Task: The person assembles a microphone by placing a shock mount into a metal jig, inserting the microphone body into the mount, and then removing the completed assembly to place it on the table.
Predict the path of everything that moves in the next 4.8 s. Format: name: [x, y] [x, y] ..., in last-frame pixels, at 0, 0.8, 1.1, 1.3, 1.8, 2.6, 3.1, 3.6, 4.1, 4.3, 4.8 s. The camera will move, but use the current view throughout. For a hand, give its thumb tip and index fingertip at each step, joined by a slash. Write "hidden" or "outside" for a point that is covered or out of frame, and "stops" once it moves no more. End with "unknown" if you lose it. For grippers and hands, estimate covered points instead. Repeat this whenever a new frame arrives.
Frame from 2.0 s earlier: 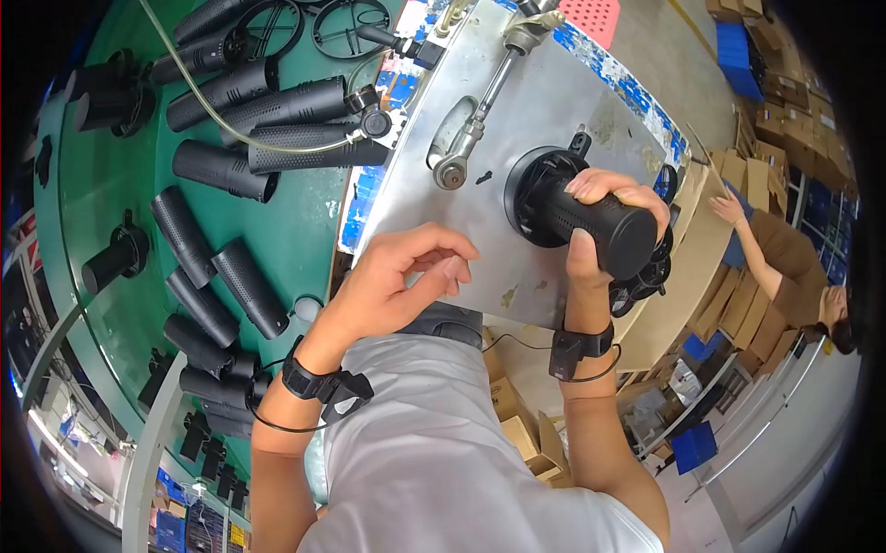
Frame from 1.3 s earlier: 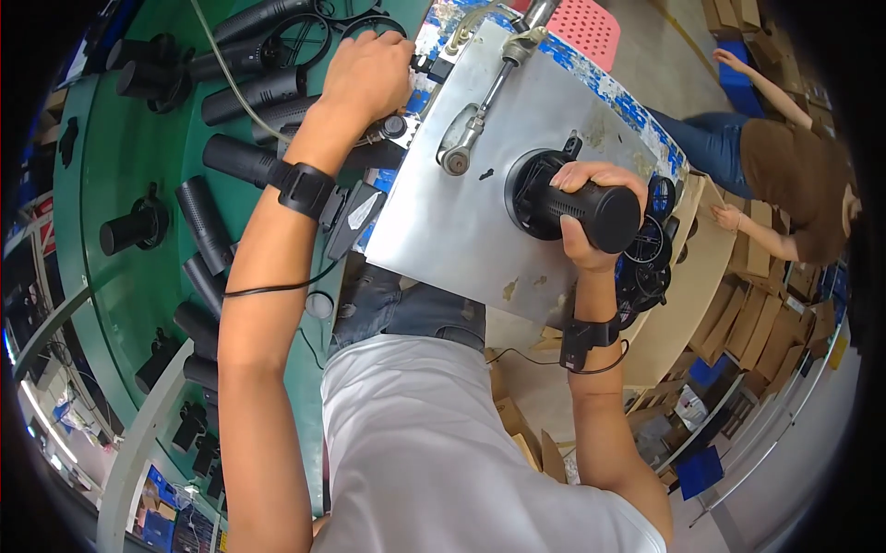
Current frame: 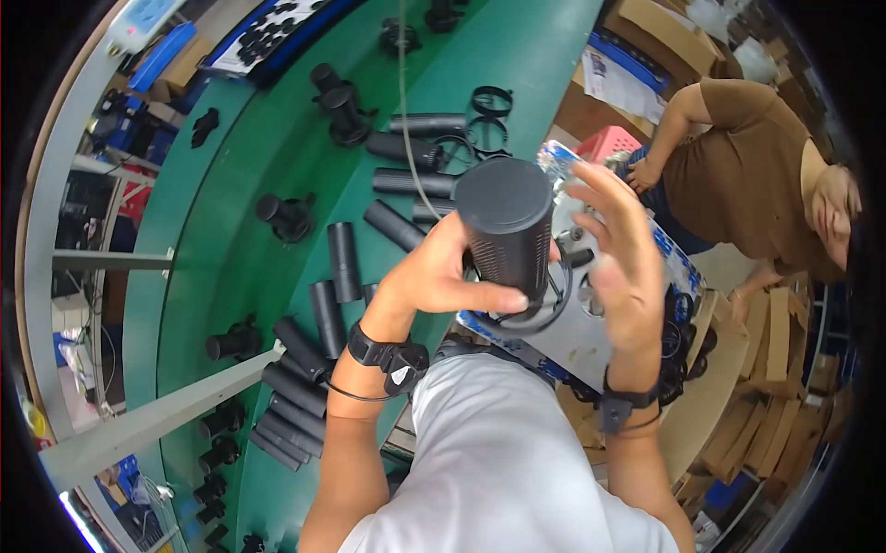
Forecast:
black microphone body with shock mount attached: [509, 246] [349, 321] [209, 268] [259, 263] [337, 253] stops
black ring shock mount: hidden hidden hidden hidden [580, 391] [617, 383] [589, 326] [575, 340] [579, 322] [585, 308] [594, 310]
left hand: [524, 311]/[544, 212] [290, 389]/[326, 326] [234, 245]/[217, 243] [255, 243]/[228, 247] [245, 186]/[221, 175] [578, 334]/[587, 312] [574, 309]/[580, 334] [559, 310]/[561, 320] [575, 321]/[579, 302] [586, 309]/[596, 283] [585, 301]/[599, 278]
right hand: [606, 258]/[591, 169] [517, 322]/[507, 298] [597, 350]/[592, 337] [633, 388]/[629, 383] [581, 404]/[574, 408] [631, 402]/[633, 393] [626, 365]/[608, 327] [571, 346]/[587, 322] [581, 326]/[592, 311] [583, 315]/[595, 300] [596, 312]/[616, 290]

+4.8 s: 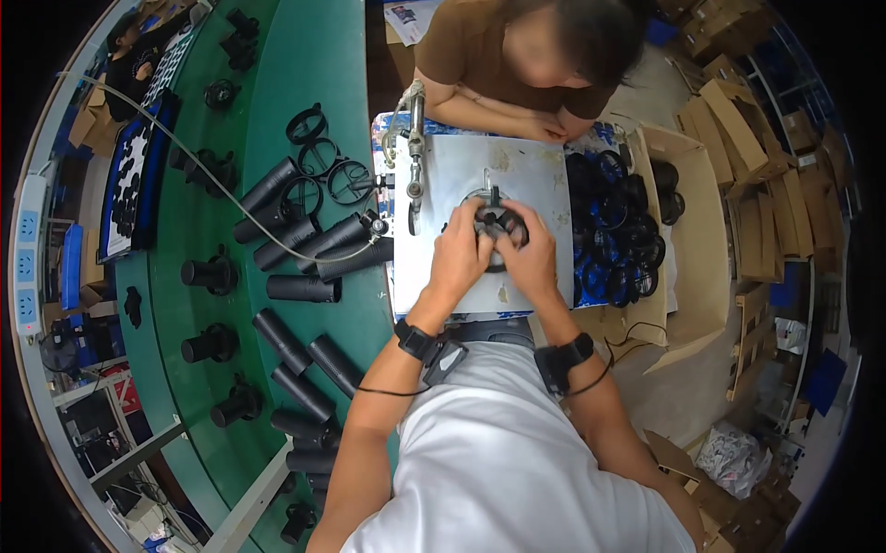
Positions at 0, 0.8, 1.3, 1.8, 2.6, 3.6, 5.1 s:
black ring shock mount: [497, 236] [491, 218] [490, 217] [488, 219] [496, 212] [441, 247] [488, 221]
black cylindrical microphone body: [281, 340] [281, 340] [281, 340] [281, 340] [281, 340] [352, 336] [501, 213]
left hand: [483, 234]/[480, 204] [408, 206]/[414, 202] [354, 155]/[357, 160] [477, 263]/[484, 236] [498, 252]/[484, 243] [338, 313]/[374, 294] [415, 268]/[425, 261]
right hand: [502, 236]/[508, 203] [487, 254]/[517, 191] [492, 254]/[514, 191] [510, 214]/[526, 205] [504, 202]/[526, 197] [396, 300]/[380, 244] [493, 221]/[508, 191]

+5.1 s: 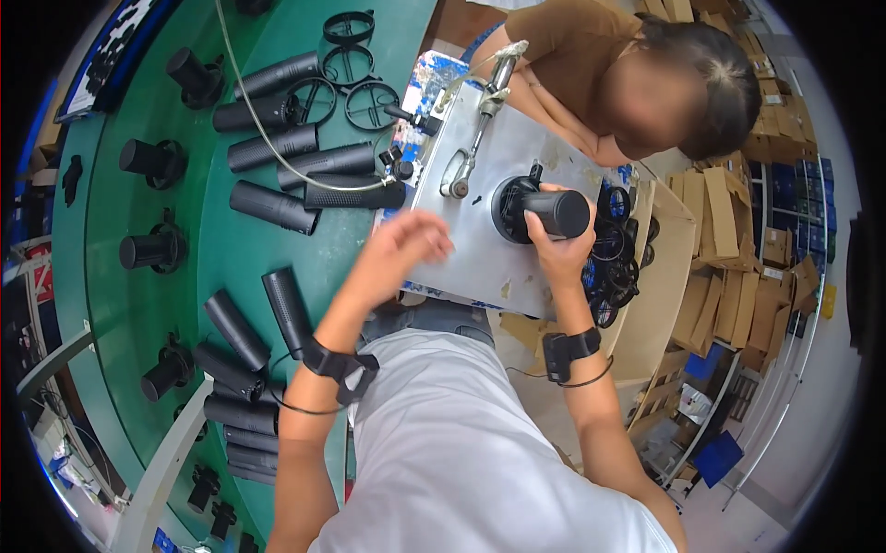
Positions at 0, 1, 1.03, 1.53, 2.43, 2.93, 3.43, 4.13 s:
black ring shock mount: [519, 209] [596, 218] [579, 218] [127, 310] [188, 214] [217, 195] stops
black cylindrical microphone body: [550, 212] [668, 252] [658, 254] [101, 334] [166, 227] [202, 191] stops
black ring shock mount: hidden hidden hidden hidden [548, 303] [578, 311] [533, 303] [488, 281]
left hand: [435, 229]/[444, 225] [368, 112]/[359, 91] [372, 138]/[361, 105] [136, 287]/[121, 288] [162, 238]/[139, 225] [467, 257]/[469, 243] [527, 272]/[529, 262] [481, 295]/[490, 254]
right hand: [526, 211]/[555, 190] [623, 247]/[622, 191] [617, 276]/[624, 187] [450, 299]/[436, 247] [529, 310]/[534, 315] [574, 333]/[586, 324] [563, 310]/[570, 281] [489, 291]/[497, 276]

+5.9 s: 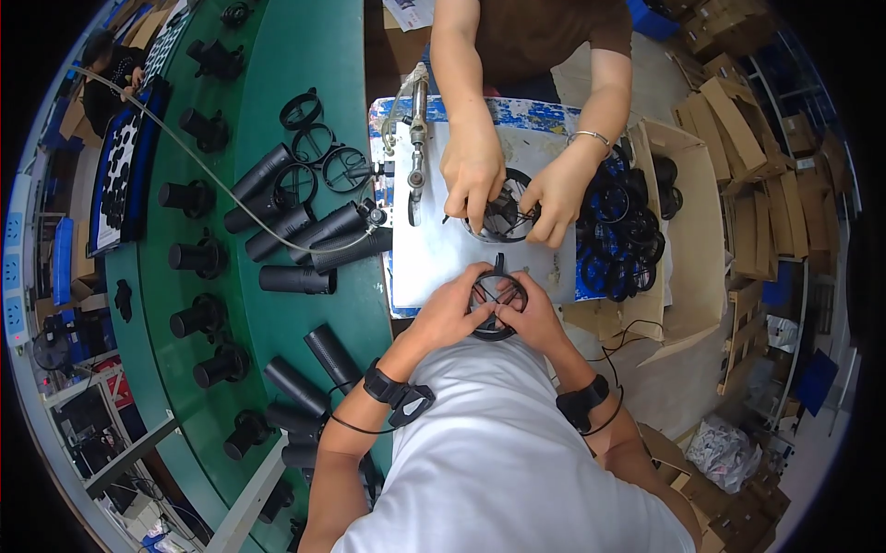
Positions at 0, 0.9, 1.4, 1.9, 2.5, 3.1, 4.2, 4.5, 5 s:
black ring shock mount: [497, 304] [495, 303] [492, 302] [490, 304] [487, 304] [484, 304] [533, 310] [539, 309] [586, 313]
black ring shock mount: [504, 206] [504, 206] [504, 206] [504, 206] [504, 206] [504, 206] [500, 206] [505, 203] [591, 191]
left hand: [491, 307]/[489, 267] [490, 307]/[485, 271] [489, 308]/[485, 270] [484, 308]/[484, 272] [483, 309]/[481, 271] [478, 313]/[479, 271] [489, 246]/[479, 175] [493, 247]/[482, 172] [519, 181]/[569, 203]
right hand: [494, 308]/[499, 288] [490, 306]/[497, 284] [491, 306]/[496, 285] [491, 306]/[493, 284] [487, 309]/[490, 284] [489, 310]/[488, 281] [537, 312]/[539, 289] [544, 313]/[546, 289] [587, 316]/[595, 296]

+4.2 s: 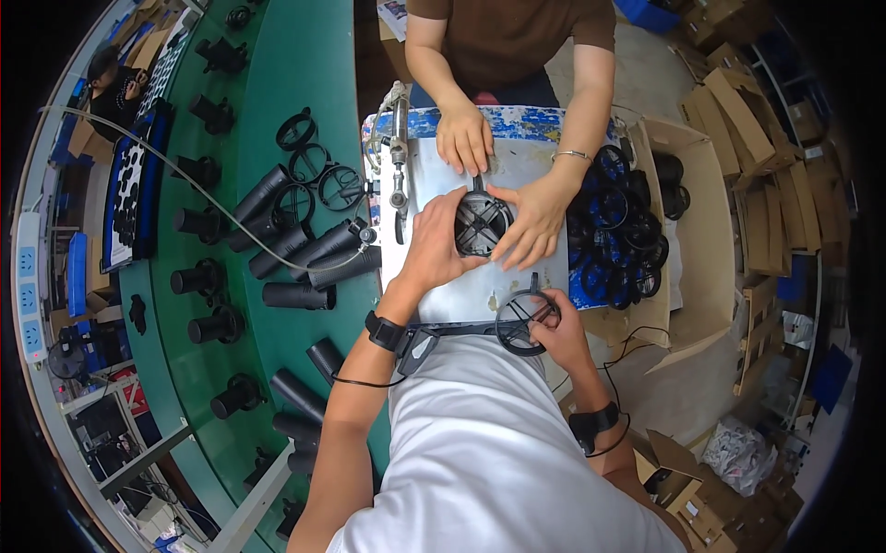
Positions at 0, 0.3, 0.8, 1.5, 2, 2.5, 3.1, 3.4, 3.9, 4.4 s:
black ring shock mount: [527, 322] [534, 322] [585, 324] [579, 308] [553, 324] [480, 317] stops
black ring shock mount: [480, 224] [481, 223] [544, 211] [518, 234] [478, 225] stops
left hand: [481, 259]/[466, 190] [483, 261]/[467, 186] [505, 194]/[559, 214] [519, 255]/[537, 235] [518, 309]/[522, 291] [461, 300]/[475, 298] [472, 329]/[463, 308] stops
right hand: [532, 325]/[534, 301] [538, 326]/[541, 301] [584, 327]/[593, 306] [580, 311]/[586, 289] [557, 325]/[564, 301] [489, 319]/[487, 284] [485, 320]/[486, 294] stops

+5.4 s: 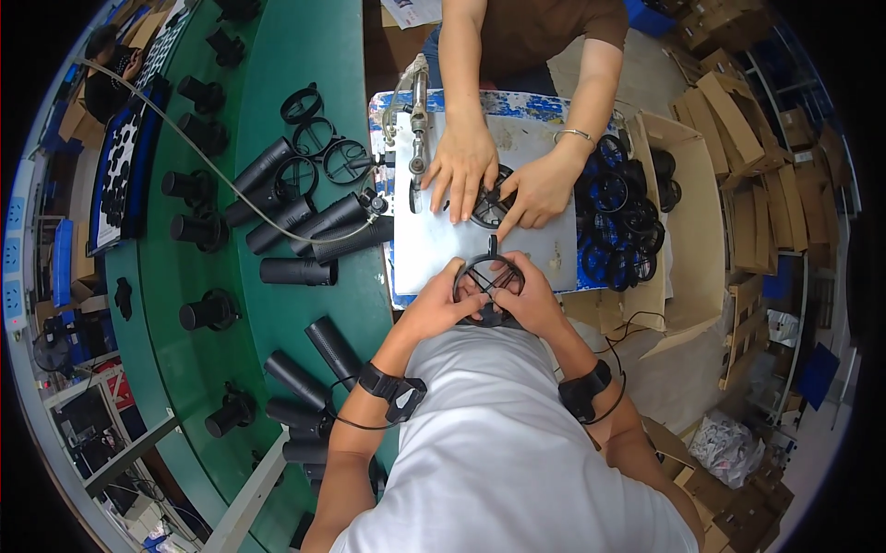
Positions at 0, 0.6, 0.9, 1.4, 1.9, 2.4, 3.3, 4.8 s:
black ring shock mount: [489, 289] [490, 291] [527, 287] [550, 280] [554, 249] [554, 249] [554, 249] hidden
black ring shock mount: [491, 196] [491, 196] [491, 196] [491, 196] [491, 196] [497, 196] [486, 199] [470, 200]
black cylindrical microphone body: [335, 351] [335, 351] [335, 351] [335, 351] [335, 351] [335, 351] [335, 351] [497, 246]
black valve lever handle: [360, 162] [360, 162] [360, 162] [360, 162] [364, 161] [358, 163] [341, 169] [341, 169]
left hand: [483, 299]/[474, 284] [483, 298]/[474, 284] [478, 239]/[456, 190] [486, 232]/[468, 174] [362, 146]/[353, 154] [398, 170]/[393, 149] [479, 240]/[483, 213] [442, 283]/[446, 234]
right hand: [494, 292]/[493, 268] [497, 295]/[495, 269] [529, 276]/[525, 240] [537, 234]/[543, 237] [514, 208]/[542, 166] [507, 191]/[527, 176] [552, 205]/[559, 189] [511, 245]/[501, 179]

